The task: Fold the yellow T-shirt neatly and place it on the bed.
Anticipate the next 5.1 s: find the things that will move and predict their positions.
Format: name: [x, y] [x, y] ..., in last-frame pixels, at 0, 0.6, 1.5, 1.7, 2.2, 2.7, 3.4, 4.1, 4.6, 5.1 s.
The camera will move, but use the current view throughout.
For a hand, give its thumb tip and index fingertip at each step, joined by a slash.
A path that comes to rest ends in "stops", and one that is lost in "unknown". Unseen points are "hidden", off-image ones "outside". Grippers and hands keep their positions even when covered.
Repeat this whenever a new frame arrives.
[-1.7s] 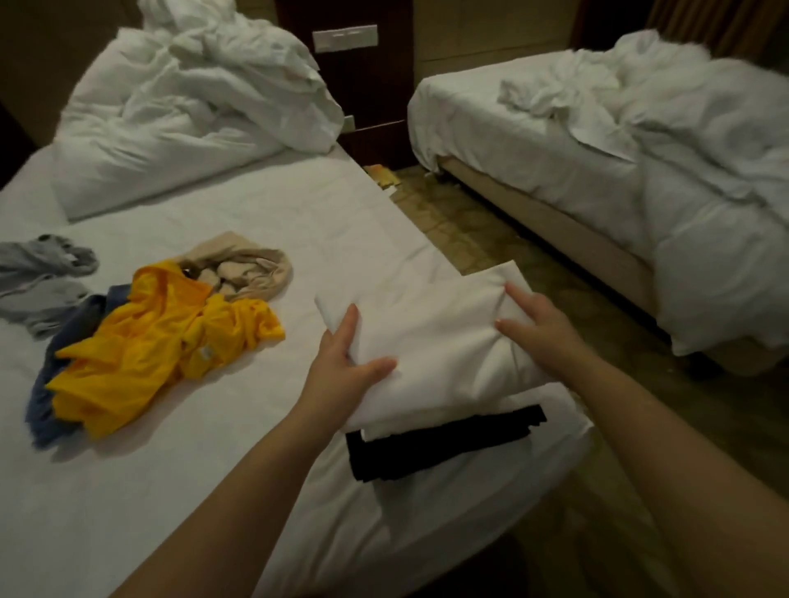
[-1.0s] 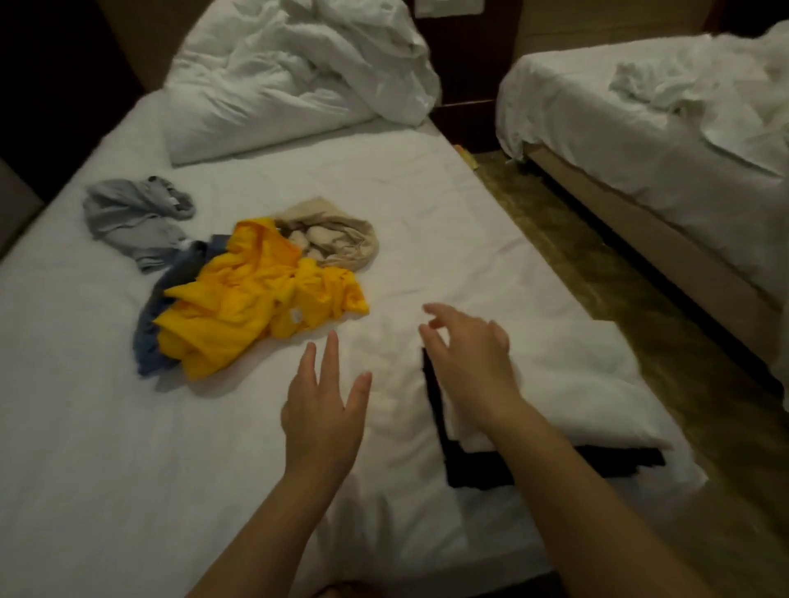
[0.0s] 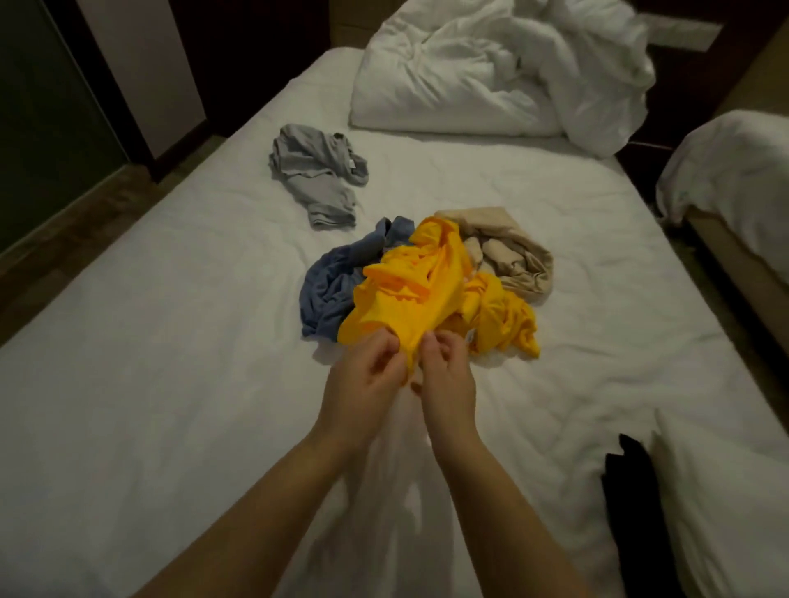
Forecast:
yellow T-shirt: [407, 293] [445, 586] outside outside outside outside hidden hidden hidden hidden
left hand: [400, 351]/[399, 370] outside/[374, 572] outside outside outside unknown
right hand: [426, 327]/[423, 330] outside outside outside outside outside unknown

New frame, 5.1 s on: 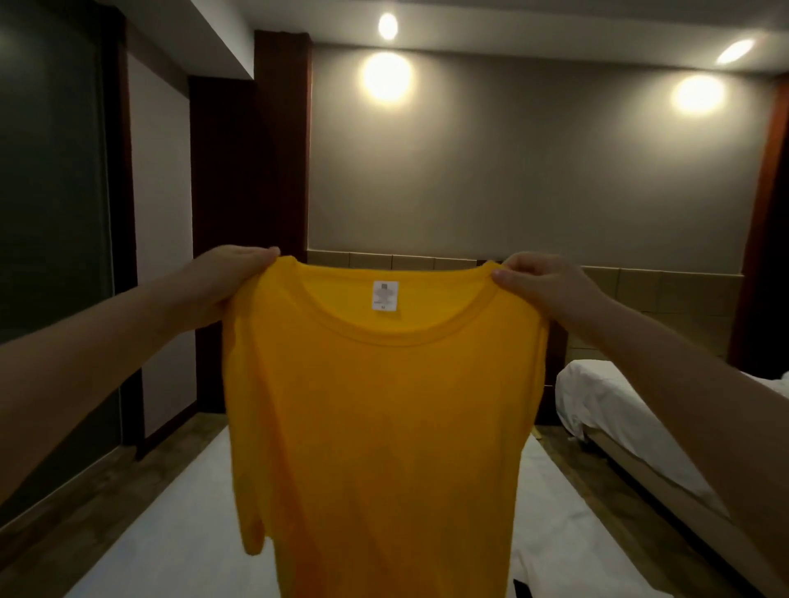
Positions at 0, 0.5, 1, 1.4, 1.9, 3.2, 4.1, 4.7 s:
yellow T-shirt: [388, 432] [388, 446] [399, 463] [394, 487] [396, 575] outside [388, 545] [388, 549]
left hand: [284, 256]/[289, 257] [283, 321]/[305, 316] [297, 330]/[306, 336] [321, 350]/[324, 347] [388, 421]/[398, 435] [374, 465]/[395, 482] [385, 451]/[379, 455] [350, 418]/[365, 428]
right hand: [493, 264]/[489, 275] [501, 282]/[490, 292] [519, 305]/[505, 316] [496, 340]/[497, 344] [391, 430]/[385, 461] [375, 476]/[370, 434] [371, 356]/[388, 352] [426, 360]/[413, 363]

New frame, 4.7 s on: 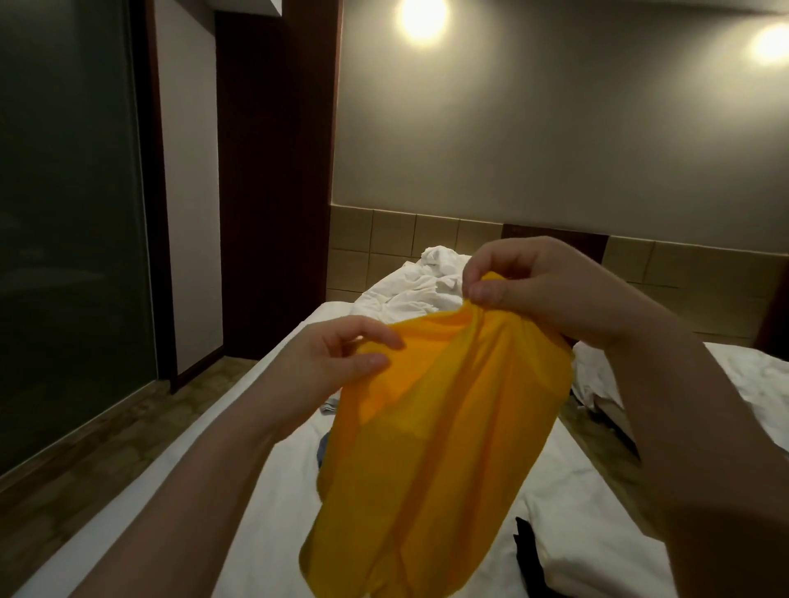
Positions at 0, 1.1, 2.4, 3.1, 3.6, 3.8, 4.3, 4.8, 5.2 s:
yellow T-shirt: [425, 450] [437, 486] [455, 491] [430, 469] [408, 388] [399, 396] [464, 426] [504, 447] [508, 460]
left hand: [390, 342]/[405, 351] [399, 399]/[401, 395] [429, 472]/[417, 463] [329, 378]/[329, 402] [295, 263]/[309, 281] [331, 273]/[322, 302] [335, 430]/[369, 382] [411, 482]/[413, 477] [438, 422]/[416, 367]
right hand: [473, 286]/[458, 290] [411, 325]/[412, 319] [463, 323]/[452, 302] [476, 377]/[472, 331] [509, 275]/[507, 230] [504, 254]/[501, 208] [506, 255]/[498, 200] [522, 265]/[521, 209] [509, 298]/[497, 240]

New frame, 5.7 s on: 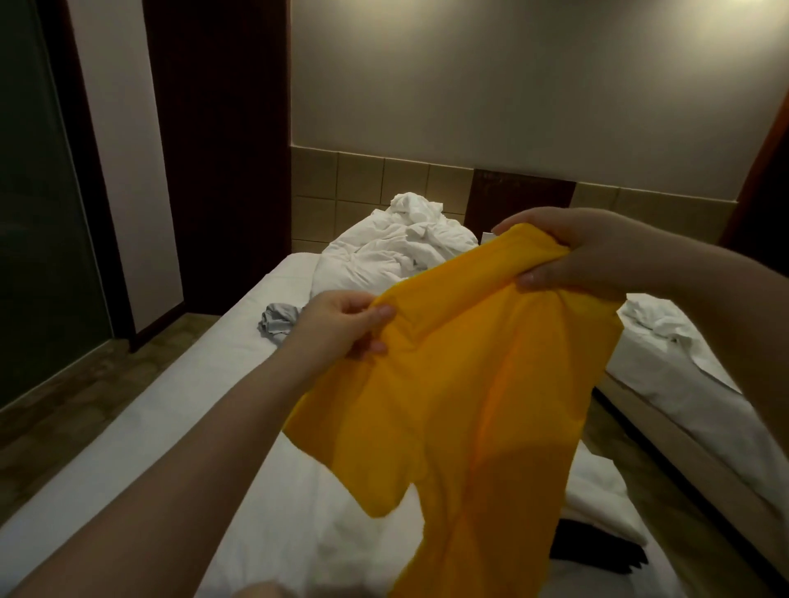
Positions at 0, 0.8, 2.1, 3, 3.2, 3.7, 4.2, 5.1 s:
yellow T-shirt: [475, 407] [483, 426] [488, 440] [452, 443] [450, 443] [434, 444] [447, 452] [435, 461]
left hand: [392, 300]/[395, 305] [449, 381]/[460, 358] [443, 420]/[416, 449] [370, 392]/[366, 374] [371, 404]/[372, 373] [389, 375]/[397, 296] [459, 363]/[442, 313] [421, 334]/[423, 333]
right hand: [507, 276]/[487, 217] [497, 295]/[474, 237] [493, 306]/[473, 254] [494, 307]/[476, 253] [489, 310]/[472, 255] [482, 306]/[468, 249] [447, 315]/[445, 282] [467, 383]/[435, 330]

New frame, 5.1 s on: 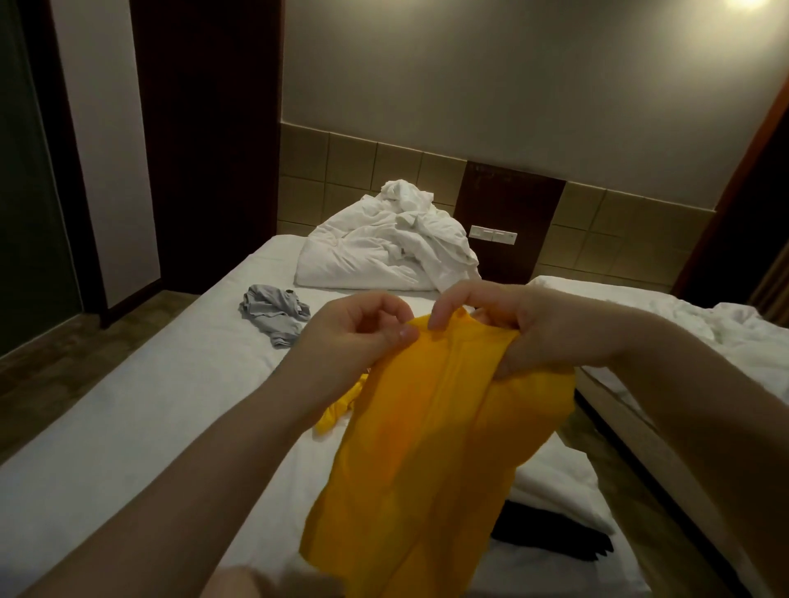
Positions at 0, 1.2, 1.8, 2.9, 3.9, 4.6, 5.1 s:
yellow T-shirt: [425, 450] [397, 444] [399, 421] [408, 410] [467, 248] [436, 275] [468, 263]
left hand: [416, 320]/[419, 319] [417, 305]/[389, 327] [395, 368]/[391, 362] [384, 305]/[357, 328] [389, 99]/[388, 125] [343, 162]/[337, 172] [330, 127]/[327, 123]
right hand: [461, 372]/[432, 317] [419, 289]/[425, 285] [430, 258]/[432, 246] [500, 233]/[495, 230] [627, 48]/[617, 25] [546, 127]/[543, 116] [616, 57]/[604, 37]

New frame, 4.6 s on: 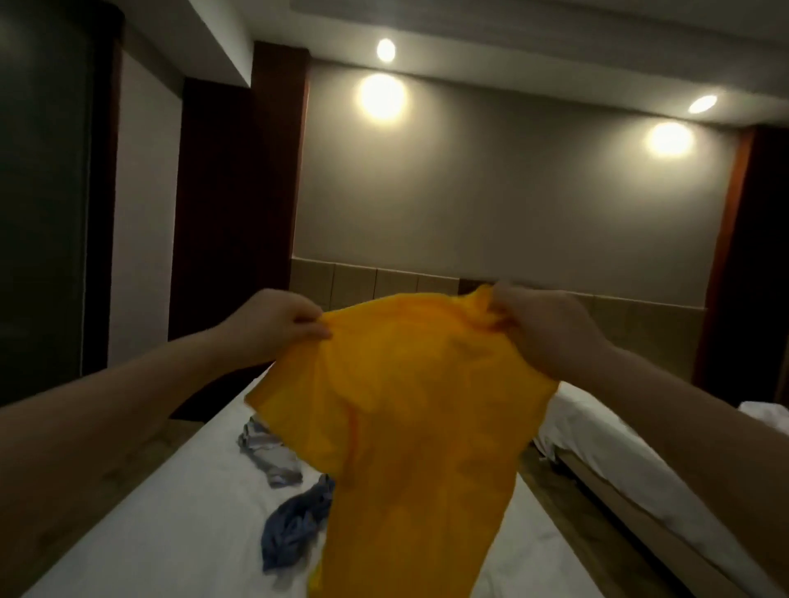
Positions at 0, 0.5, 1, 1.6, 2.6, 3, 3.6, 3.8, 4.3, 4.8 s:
yellow T-shirt: [419, 432] [447, 419] [398, 470] [401, 471] outside outside outside outside outside outside
left hand: [332, 334]/[327, 342] [321, 310]/[319, 304] [295, 323]/[311, 316] [325, 352]/[327, 354] outside outside outside outside outside outside
right hand: [497, 299]/[495, 289] [539, 253]/[528, 237] [503, 303]/[509, 289] [460, 318]/[463, 314] outside outside outside outside outside outside

